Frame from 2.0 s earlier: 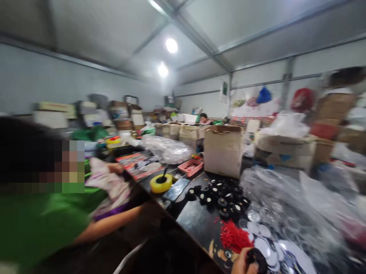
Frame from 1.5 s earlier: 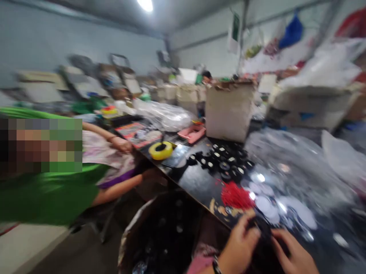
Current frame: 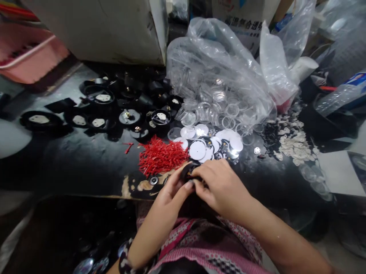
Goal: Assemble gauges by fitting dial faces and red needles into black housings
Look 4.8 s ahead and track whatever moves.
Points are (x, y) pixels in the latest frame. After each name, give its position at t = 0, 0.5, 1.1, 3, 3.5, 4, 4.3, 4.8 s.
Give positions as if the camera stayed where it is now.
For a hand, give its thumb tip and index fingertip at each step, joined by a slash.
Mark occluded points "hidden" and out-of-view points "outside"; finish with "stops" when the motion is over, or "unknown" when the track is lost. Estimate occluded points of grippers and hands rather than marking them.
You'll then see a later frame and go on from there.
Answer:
black gauge housing: (190, 173) (197, 173) (193, 164) hidden hidden hidden hidden hidden
black gauge housing: (98, 123) (98, 123) (98, 123) (86, 125) (140, 175) (170, 169) (181, 170) (186, 183)
printed dial face: hidden hidden hidden hidden (198, 152) (188, 170) (183, 173) (185, 184)
red gauge needle: (194, 181) (197, 173) (194, 165) hidden hidden hidden hidden hidden
clear plastic gauge cover: hidden (235, 145) (193, 164) hidden hidden hidden hidden hidden
left hand: (190, 183)/(188, 167) (193, 173)/(192, 164) (186, 164)/(196, 162) (99, 120)/(85, 113) (135, 175)/(137, 161) (159, 168)/(169, 157) (177, 176)/(179, 162) (187, 187)/(187, 173)
right hand: (196, 180)/(192, 180) (228, 150)/(227, 143) (197, 173)/(194, 156) (188, 183)/(190, 193) (201, 150)/(200, 150) (193, 167)/(189, 163) (187, 167)/(189, 169) (190, 180)/(190, 175)

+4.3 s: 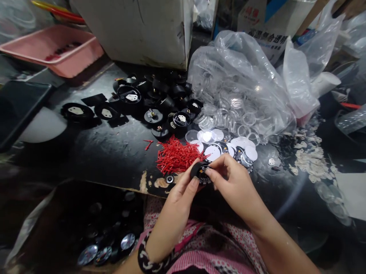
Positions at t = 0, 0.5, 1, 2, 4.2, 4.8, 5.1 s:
black gauge housing: (200, 171) (203, 185) (168, 183) (191, 175) (199, 182) (208, 189) (212, 180)
printed dial face: (204, 174) (204, 186) (168, 183) (193, 176) hidden hidden hidden
left hand: (198, 177)/(199, 163) (205, 189)/(206, 175) (169, 182)/(168, 174) (194, 181)/(194, 166) (200, 181)/(210, 166) (219, 194)/(218, 168) (215, 183)/(217, 165)
right hand: (208, 169)/(210, 171) (210, 183)/(210, 177) (193, 170)/(194, 172) (201, 180)/(200, 186) unknown

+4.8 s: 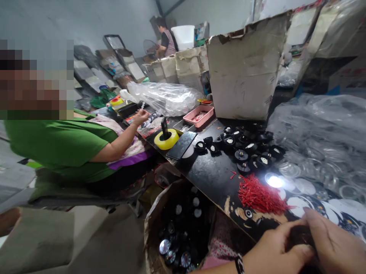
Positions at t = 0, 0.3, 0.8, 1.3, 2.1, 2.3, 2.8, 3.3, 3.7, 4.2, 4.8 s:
black gauge housing: (302, 242) (307, 235) (310, 242) (218, 210) hidden hidden hidden hidden hidden hidden hidden
black gauge housing: (241, 156) (241, 156) (241, 156) (241, 156) (257, 202) (263, 210) (279, 209) (292, 220) (291, 230) (263, 220) (274, 217)
printed dial face: hidden hidden hidden hidden (304, 205) (313, 206) (299, 217) (298, 224) (294, 231) (267, 220) (276, 216)
left hand: (323, 254)/(315, 224) (313, 240)/(312, 220) (321, 250)/(318, 233) (220, 214)/(220, 196) (255, 191)/(260, 187) (259, 197)/(272, 198) (273, 203)/(280, 197) (286, 218)/(289, 207) (298, 237)/(296, 221) (269, 220)/(265, 213) (273, 213)/(273, 203)

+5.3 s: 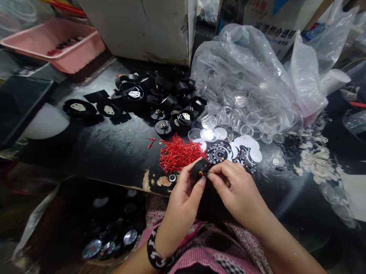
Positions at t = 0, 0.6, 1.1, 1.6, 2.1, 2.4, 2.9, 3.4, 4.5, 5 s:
black gauge housing: (201, 169) (200, 178) (203, 172) (209, 172) (204, 173) (211, 180) hidden hidden hidden hidden
black gauge housing: (162, 128) (162, 128) (162, 128) (162, 128) (162, 128) (162, 128) (162, 128) (156, 131) (188, 179) (195, 180)
printed dial face: (202, 172) (203, 173) (204, 173) (211, 173) (204, 173) hidden hidden hidden hidden hidden
printed dial face: hidden hidden hidden hidden hidden hidden hidden hidden (226, 155) (217, 163)
clear plastic gauge cover: hidden hidden hidden (247, 130) (205, 171) (211, 179) hidden hidden hidden hidden
left hand: (205, 175)/(204, 163) (201, 184)/(203, 169) (200, 175)/(202, 166) (201, 174)/(202, 160) (206, 170)/(209, 159) (218, 183)/(219, 168) (118, 221)/(118, 199) (169, 139)/(161, 123) (180, 172)/(194, 167) (177, 168)/(196, 166)
right hand: (211, 174)/(210, 179) (209, 181)/(214, 193) (210, 172)/(208, 177) (248, 134)/(248, 123) (216, 171)/(205, 161) (215, 158)/(219, 176) (205, 172)/(205, 181) (203, 181)/(202, 187) (226, 157)/(224, 148) (226, 157)/(220, 152)

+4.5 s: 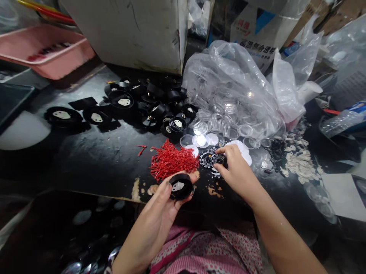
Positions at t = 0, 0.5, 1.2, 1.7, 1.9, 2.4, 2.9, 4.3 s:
black gauge housing: (180, 186) (186, 187) (193, 181) (184, 196) (171, 189) (171, 182) (182, 180) (193, 182)
printed dial face: (218, 161) (209, 169) (196, 184) (184, 197) (172, 190) (171, 183) (183, 180) (193, 183)
left hand: (171, 179)/(186, 174) (169, 175)/(188, 172) (189, 186)/(191, 170) (184, 200)/(185, 186) (171, 190)/(173, 180) (171, 183)/(179, 174) (180, 183)/(177, 167) (187, 184)/(194, 175)
right hand: (217, 163)/(216, 153) (217, 162)/(211, 157) (199, 175)/(202, 175) (200, 190)/(195, 185) (197, 173)/(199, 174) (194, 183)/(194, 182) (195, 186)/(195, 191) (199, 181)/(197, 187)

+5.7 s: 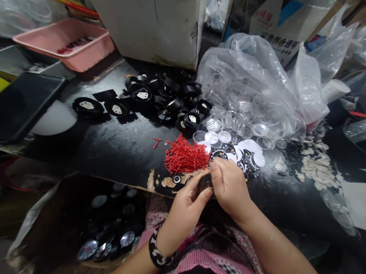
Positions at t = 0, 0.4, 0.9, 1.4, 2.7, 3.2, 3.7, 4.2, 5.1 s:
black gauge housing: (206, 185) (134, 222) hidden hidden hidden hidden hidden hidden hidden
black gauge housing: (117, 109) (117, 109) (114, 109) (190, 188) (204, 180) (186, 181) (189, 173) (180, 175) (181, 178)
printed dial face: hidden hidden hidden hidden (206, 181) (186, 182) (190, 174) (180, 175) (182, 178)
red gauge needle: hidden hidden hidden hidden hidden hidden (205, 168) (223, 180) (205, 168)
left hand: (213, 185)/(213, 169) (140, 224)/(145, 203) (126, 110)/(116, 94) (191, 197)/(189, 174) (207, 186)/(207, 170) (186, 182)/(186, 172) (189, 174)/(194, 166) (181, 177)/(181, 167) (184, 178)/(187, 171)
right hand: (211, 162)/(213, 179) (206, 173)/(202, 181) (200, 186)/(198, 197) (197, 182)/(197, 180) (212, 177)/(214, 174) (207, 166)/(207, 169) (208, 172)/(206, 174) (228, 184)/(223, 184) (208, 171)/(209, 175)

